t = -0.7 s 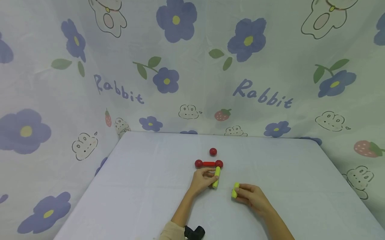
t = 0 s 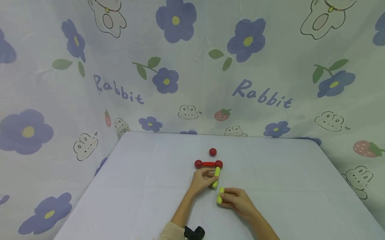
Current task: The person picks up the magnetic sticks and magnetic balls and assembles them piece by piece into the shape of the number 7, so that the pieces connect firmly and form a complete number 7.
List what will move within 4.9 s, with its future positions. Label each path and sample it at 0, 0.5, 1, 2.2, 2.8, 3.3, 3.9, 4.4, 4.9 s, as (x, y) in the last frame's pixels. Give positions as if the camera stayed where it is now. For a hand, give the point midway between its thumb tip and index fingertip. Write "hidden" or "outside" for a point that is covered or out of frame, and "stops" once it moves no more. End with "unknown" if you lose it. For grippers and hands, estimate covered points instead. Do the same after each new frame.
yellow-green magnetic stick: (221, 195) (215, 195) (212, 194) stops
red magnetic ball: (213, 152) (213, 152) (213, 152) (213, 152) (213, 152) (213, 152) (212, 152) (216, 151) (228, 157)
right hand: (218, 195) (212, 194) (210, 193) (216, 186) (223, 157) (212, 151) (208, 152) (212, 151) (224, 157)

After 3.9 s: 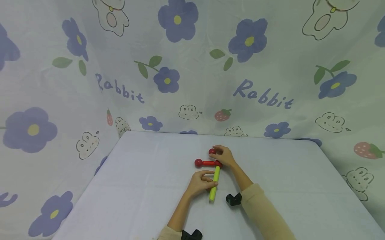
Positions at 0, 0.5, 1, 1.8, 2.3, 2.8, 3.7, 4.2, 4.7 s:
yellow-green magnetic stick: (213, 195) (213, 194) (213, 192) (213, 187) (213, 184) stops
red magnetic ball: (212, 152) (216, 151) (228, 157) (230, 176) (224, 186) (218, 192) (212, 195) stops
red and yellow magnetic stick-and-ball assembly: (217, 169) (217, 169) (218, 168) (218, 164) stops
left hand: (213, 180) (213, 180) (213, 179) (213, 174) (213, 171) stops
right hand: (208, 152) (212, 151) (225, 157) (226, 176) (219, 187) (214, 192) (209, 194) stops

